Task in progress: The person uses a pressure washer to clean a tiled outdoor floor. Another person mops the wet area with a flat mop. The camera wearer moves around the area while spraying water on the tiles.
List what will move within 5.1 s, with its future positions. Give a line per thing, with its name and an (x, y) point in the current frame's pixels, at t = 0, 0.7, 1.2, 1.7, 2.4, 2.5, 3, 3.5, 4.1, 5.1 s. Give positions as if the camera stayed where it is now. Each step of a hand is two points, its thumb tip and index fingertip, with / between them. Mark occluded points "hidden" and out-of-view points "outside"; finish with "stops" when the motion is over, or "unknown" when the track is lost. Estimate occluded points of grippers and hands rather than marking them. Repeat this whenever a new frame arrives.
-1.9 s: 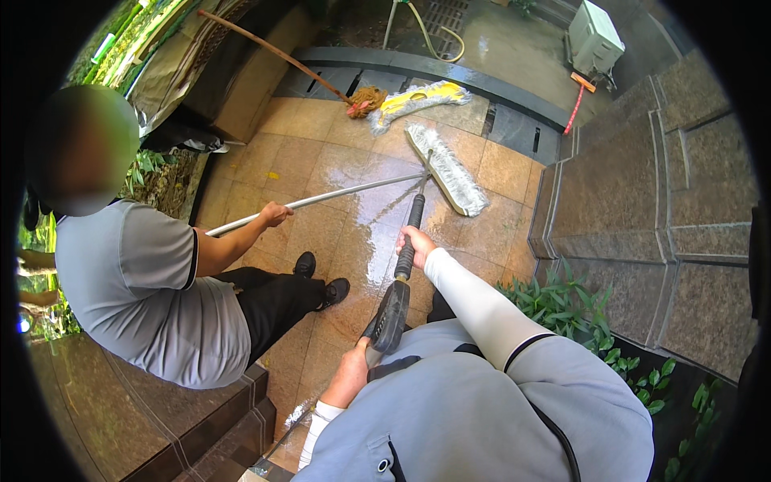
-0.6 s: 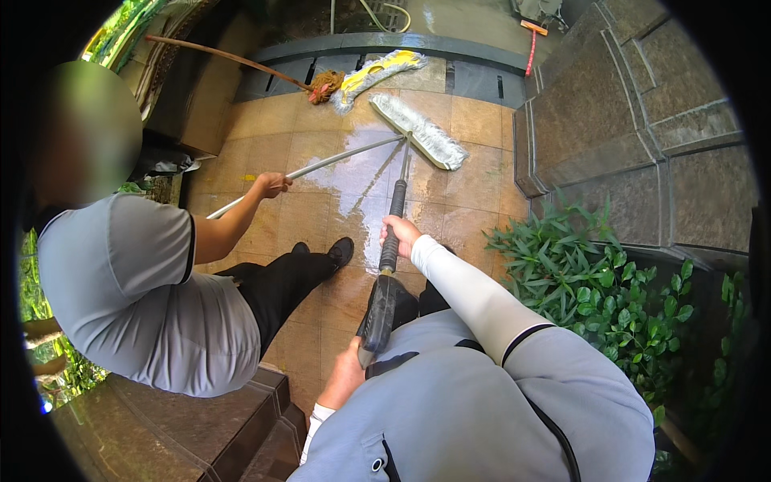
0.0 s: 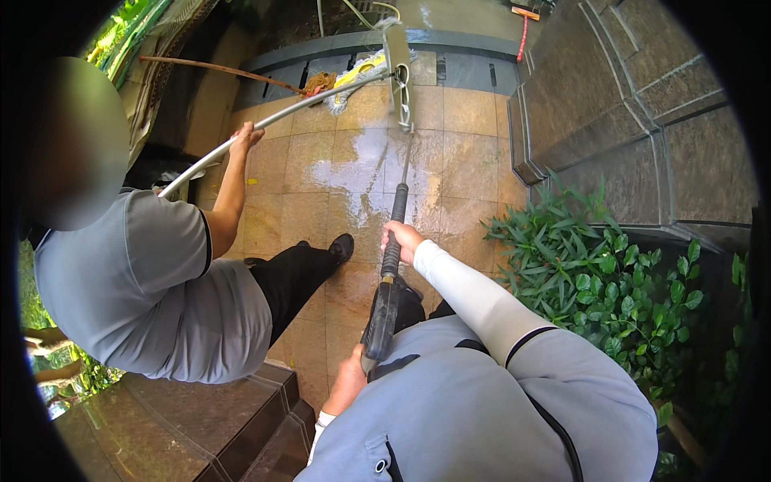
black pressure washer spray gun: (388, 278) (414, 289) (371, 244) (365, 188) (361, 190) (361, 191) (357, 194) (364, 190) (377, 193) (396, 200)
left hand: (374, 365)/(366, 348) (403, 376)/(393, 357) (367, 346)/(355, 325) (351, 271)/(343, 251) (370, 272)/(351, 256) (370, 275)/(350, 260) (368, 275)/(349, 262) (365, 274)/(349, 256) (358, 279)/(348, 257) (370, 283)/(358, 262)
right hand: (385, 226)/(387, 229) (413, 234)/(414, 237) (366, 195)/(368, 199) (364, 157)/(366, 161) (349, 162)/(351, 165) (346, 162)/(348, 166) (342, 167)/(344, 170) (353, 161)/(355, 164) (374, 160)/(375, 163) (399, 163)/(401, 167)

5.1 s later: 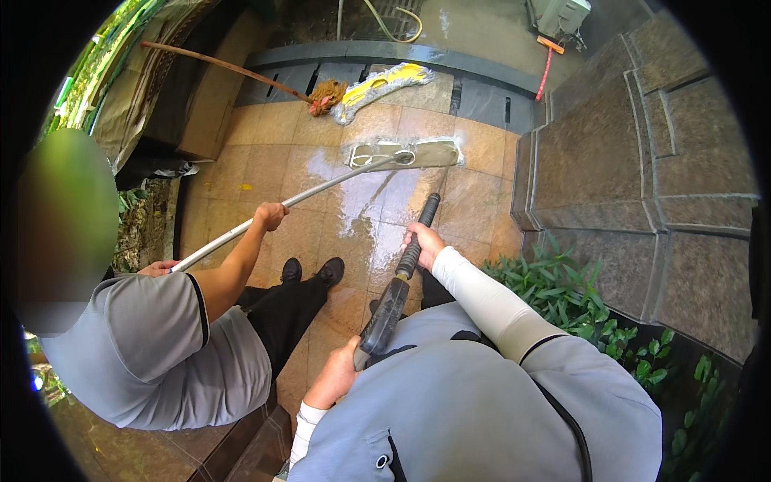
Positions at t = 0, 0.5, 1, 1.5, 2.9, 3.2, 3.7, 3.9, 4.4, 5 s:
black pressure washer spray gun: (402, 276) (375, 290) (363, 294) (348, 294) (375, 248) (391, 242) (366, 294) (371, 303) (363, 358) (400, 411)
left hand: (374, 365)/(363, 342) (362, 383)/(350, 359) (360, 390)/(346, 367) (361, 389)/(344, 373) (368, 351)/(356, 331) (380, 345)/(369, 324) (354, 393)/(345, 372) (354, 401)/(346, 378) (347, 437)/(341, 423) (400, 473)/(390, 461)
right hand: (408, 226)/(408, 229) (373, 238)/(374, 241) (354, 241)/(356, 244) (332, 246)/(335, 247) (365, 190)/(368, 193) (382, 189)/(385, 192) (363, 233)/(365, 235) (372, 242)/(374, 245) (368, 294)/(369, 296) (397, 358)/(398, 360)

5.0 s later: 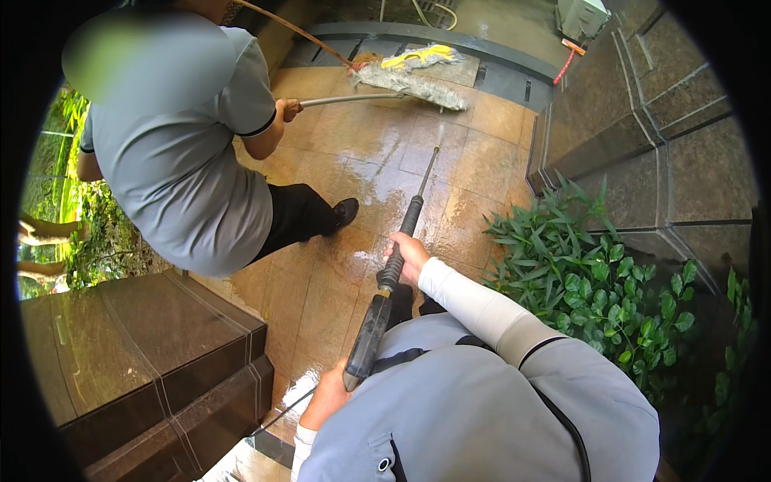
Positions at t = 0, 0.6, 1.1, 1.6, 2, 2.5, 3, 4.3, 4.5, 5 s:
black pressure washer spray gun: (384, 293) (379, 298) (405, 246) (384, 223) (351, 231) (357, 248) (380, 270) (367, 318) (374, 304) (401, 342)
left hand: (369, 381)/(359, 361) (370, 390)/(361, 374) (377, 352)/(372, 330) (347, 322)/(346, 301) (326, 325)/(321, 306) (328, 339)/(325, 319) (353, 360)/(350, 338) (367, 406)/(352, 388) (373, 394)/(360, 378) (369, 423)/(362, 402)
right hand: (391, 235)/(392, 239) (381, 230)/(382, 234) (409, 190)/(410, 193) (396, 173)/(397, 177) (361, 175)/(362, 180) (372, 192)/(373, 196) (393, 212)/(393, 215) (361, 263)/(362, 266) (365, 248)/(367, 252) (417, 284)/(417, 287)

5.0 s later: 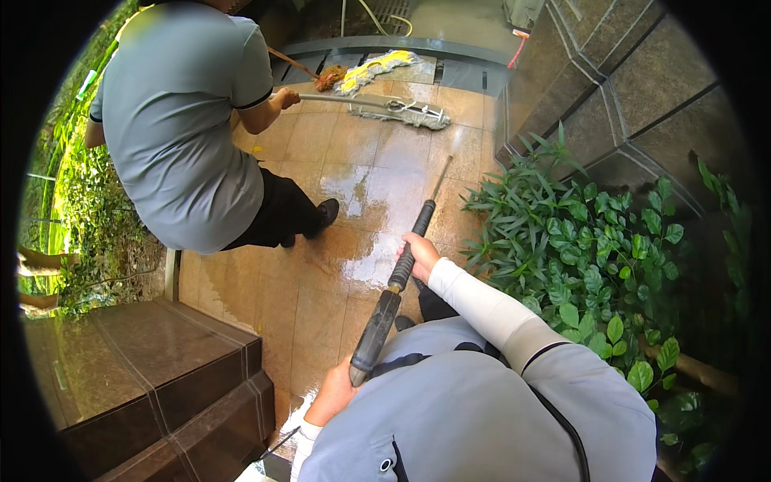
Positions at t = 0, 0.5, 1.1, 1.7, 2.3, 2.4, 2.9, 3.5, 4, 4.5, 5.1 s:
black pressure washer spray gun: (394, 289) (376, 293) (357, 256) (374, 218) (375, 228) (376, 229) (378, 243) (379, 252) (377, 266) (376, 258) (362, 252)
left hand: (372, 381)/(363, 359) (361, 385)/(352, 367) (360, 349)/(348, 333) (366, 306)/(354, 289) (351, 311)/(342, 291) (350, 312)/(342, 293) unknown
right hand: (401, 236)/(402, 240) (377, 234)/(378, 238) (347, 203)/(349, 207) (372, 173)/(373, 177) (384, 183)/(385, 187) (385, 184)/(386, 189) (385, 193)/(387, 197) (394, 203)/(394, 207) (399, 215)/(399, 220) (393, 203)/(394, 208) (366, 194)/(369, 200)

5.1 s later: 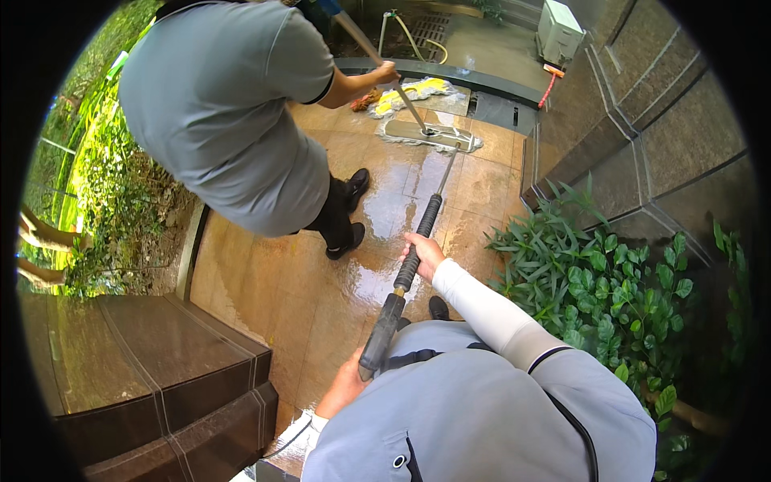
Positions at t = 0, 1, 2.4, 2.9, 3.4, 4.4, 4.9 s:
black pressure washer spray gun: (400, 292) (412, 297) (412, 299) (411, 298) (409, 300) (418, 294) (413, 294)
right hand: (407, 234)/(409, 240) (426, 248)/(427, 253) (426, 249)/(428, 253) (427, 250)/(429, 254) (424, 251)/(425, 254) (430, 249)/(431, 252) (426, 246)/(427, 249)

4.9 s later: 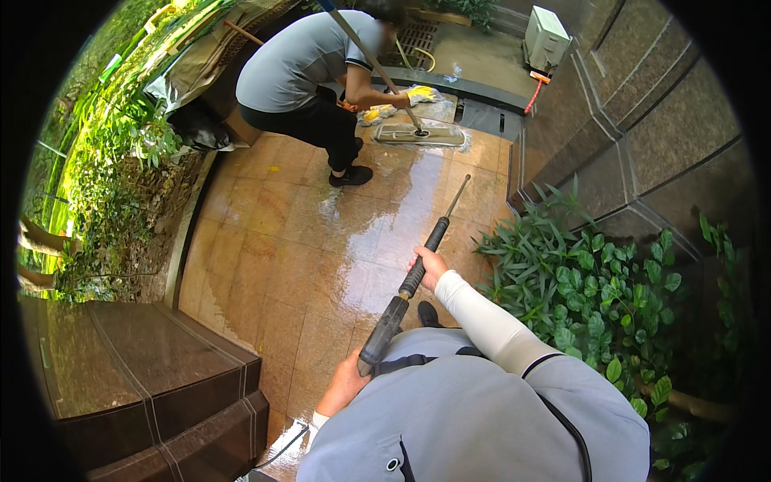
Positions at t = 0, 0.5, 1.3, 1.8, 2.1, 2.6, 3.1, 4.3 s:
right hand: (415, 248)/(417, 251) (419, 249)/(420, 252) stops

